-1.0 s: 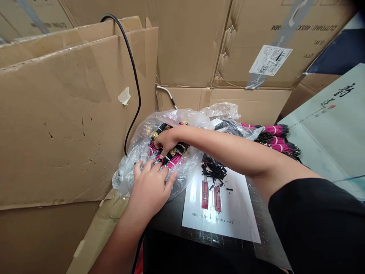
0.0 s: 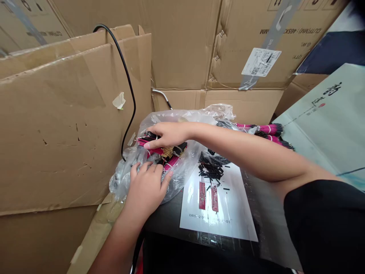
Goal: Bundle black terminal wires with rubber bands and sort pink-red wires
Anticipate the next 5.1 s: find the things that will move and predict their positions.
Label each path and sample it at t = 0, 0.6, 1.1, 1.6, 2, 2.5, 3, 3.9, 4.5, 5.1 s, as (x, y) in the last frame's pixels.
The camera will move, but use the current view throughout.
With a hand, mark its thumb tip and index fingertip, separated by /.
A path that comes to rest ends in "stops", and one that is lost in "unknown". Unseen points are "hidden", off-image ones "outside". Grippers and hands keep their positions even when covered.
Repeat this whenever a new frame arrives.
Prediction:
bundle of pink and black gold-tipped wires: (148, 142) (240, 164) (246, 215) (247, 215) (247, 206) (239, 192) (221, 170) (220, 173) (221, 174) (206, 159)
white rubber band: hidden (235, 156) hidden hidden hidden hidden (220, 179) (220, 183) (220, 188) (223, 188)
left hand: (170, 172)/(163, 174) (185, 182)/(180, 164) (189, 187)/(197, 176) (236, 185)/(237, 164) (237, 179)/(235, 168) (250, 184)/(256, 191) (231, 166)/(230, 169) (229, 166)/(233, 171) (236, 171)/(234, 170) (215, 150)/(212, 157)
right hand: (144, 148)/(153, 145) (236, 154)/(233, 161) (244, 211)/(237, 211) (244, 208)/(237, 207) (245, 202)/(240, 200) (236, 195)/(232, 202) (230, 188)/(228, 181) (230, 192)/(227, 186) (230, 184)/(221, 185) (231, 195)/(227, 198)

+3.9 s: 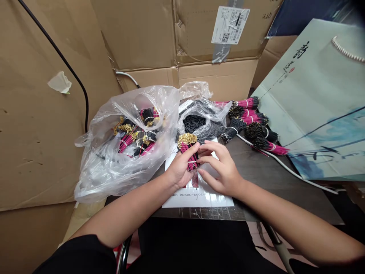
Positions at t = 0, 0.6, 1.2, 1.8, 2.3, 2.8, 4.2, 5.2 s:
bundle of pink and black gold-tipped wires: (189, 151) (192, 152) (175, 139) (144, 138) (150, 137) (199, 164) (192, 163) (186, 153)
white rubber band: (192, 161) (195, 166) (196, 165) (165, 155) stops
left hand: (199, 144)/(205, 147) (205, 147)/(205, 147) (185, 129)/(183, 138) (157, 126)/(153, 133) (165, 133)/(159, 142) (215, 171)/(210, 174) (205, 170)/(203, 170) (194, 161)/(191, 157)
right hand: (202, 168)/(199, 163) (203, 160)/(196, 163) (204, 171)/(200, 174) (171, 143)/(169, 147) (187, 167)/(188, 164) (209, 162)/(208, 161) (207, 167)/(208, 169) (211, 166)/(210, 170)

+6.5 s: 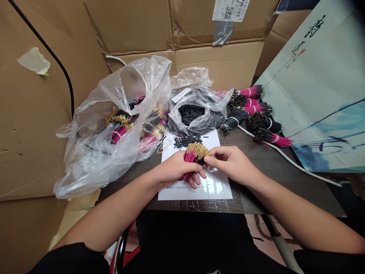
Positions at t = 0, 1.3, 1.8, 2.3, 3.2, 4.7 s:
bundle of pink and black gold-tipped wires: (193, 158) (193, 158) (190, 156) (190, 156) (176, 141) (175, 141)
small bunch of black terminal wires: hidden hidden (204, 163) (207, 160) (200, 165) (194, 170)
left hand: (205, 170)/(206, 166) (205, 170)/(206, 167) (204, 166)/(204, 164) (204, 167)/(202, 165) (191, 147)/(188, 145) (188, 148)/(186, 144)
right hand: (204, 159)/(204, 163) (204, 157)/(206, 164) (206, 157)/(204, 163) (211, 153)/(211, 159) (208, 155)/(210, 160) (191, 163)/(196, 163)

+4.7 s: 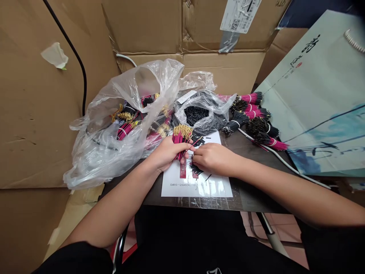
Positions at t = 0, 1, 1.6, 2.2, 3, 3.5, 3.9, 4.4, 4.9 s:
bundle of pink and black gold-tipped wires: (181, 139) (188, 147) (181, 139) (180, 139) (180, 139) (179, 138) (177, 137) (177, 137) (180, 138)
small bunch of black terminal wires: (197, 169) (205, 165) (199, 167) (199, 170) (205, 172) (204, 168) stops
left hand: (194, 147)/(191, 143) (201, 158)/(198, 155) (193, 147)/(191, 143) (192, 146)/(190, 142) (192, 146)/(190, 142) (191, 145)/(190, 141) (190, 143)/(189, 139) (189, 142)/(188, 139) (193, 145)/(192, 142)
right hand: (194, 161)/(198, 162) (250, 166)/(241, 166) (209, 165)/(200, 163) (205, 165)/(201, 164) (210, 169)/(202, 168) (206, 152)/(202, 151) (200, 148)/(202, 149) (203, 140)/(203, 143) (208, 165)/(198, 165)

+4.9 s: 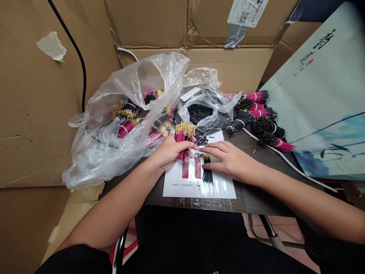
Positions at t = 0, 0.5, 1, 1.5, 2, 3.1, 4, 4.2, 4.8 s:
bundle of pink and black gold-tipped wires: (183, 137) (195, 149) (188, 141) (190, 143) (195, 150) (192, 146) (193, 147) (195, 150) (197, 153)
loose pink terminal wire: (253, 154) (253, 154) (253, 154) (248, 165) (238, 166) (240, 163) stops
loose pink terminal wire: hidden (203, 156) (241, 157) (245, 163) (235, 167) (235, 160) stops
pair of pink terminal wires: hidden hidden hidden hidden hidden (221, 159) (240, 161) (240, 165) hidden
left hand: (197, 145)/(196, 141) (209, 160)/(207, 165) (202, 152)/(199, 148) (203, 153)/(201, 151) (203, 161)/(208, 165) (200, 158)/(203, 159) (201, 160)/(204, 159) (202, 163)/(207, 162) (204, 166)/(209, 163)
right hand: (212, 166)/(202, 165) (212, 157)/(210, 152) (247, 150)/(249, 154) (254, 162)/(248, 162) (235, 156)/(228, 155) (228, 143)/(231, 150) (238, 149)/(243, 155) (238, 150)/(241, 153) (210, 152)/(210, 160)

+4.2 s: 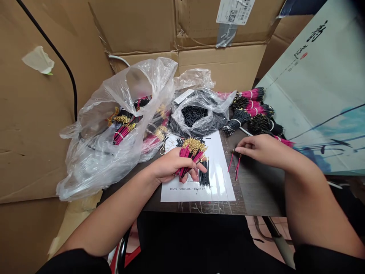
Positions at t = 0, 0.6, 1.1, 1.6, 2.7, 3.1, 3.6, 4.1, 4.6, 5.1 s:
small bunch of pink terminal wires: hidden (200, 161) (203, 158) (203, 157) (205, 156) (204, 157) (210, 154) (246, 170) (243, 163) (238, 163)
left hand: (197, 166)/(203, 165) (199, 170)/(204, 166) (200, 167)/(205, 166) (200, 165)/(204, 170) (201, 161)/(203, 166) stops
right hand: (234, 150)/(238, 153) (204, 155)/(205, 163) (210, 155)/(209, 159) (211, 155)/(211, 159) (212, 152)/(211, 159) (210, 153)/(210, 160) (219, 147)/(222, 154) (247, 159)/(255, 164) (255, 161)/(243, 148) (246, 160)/(230, 162)

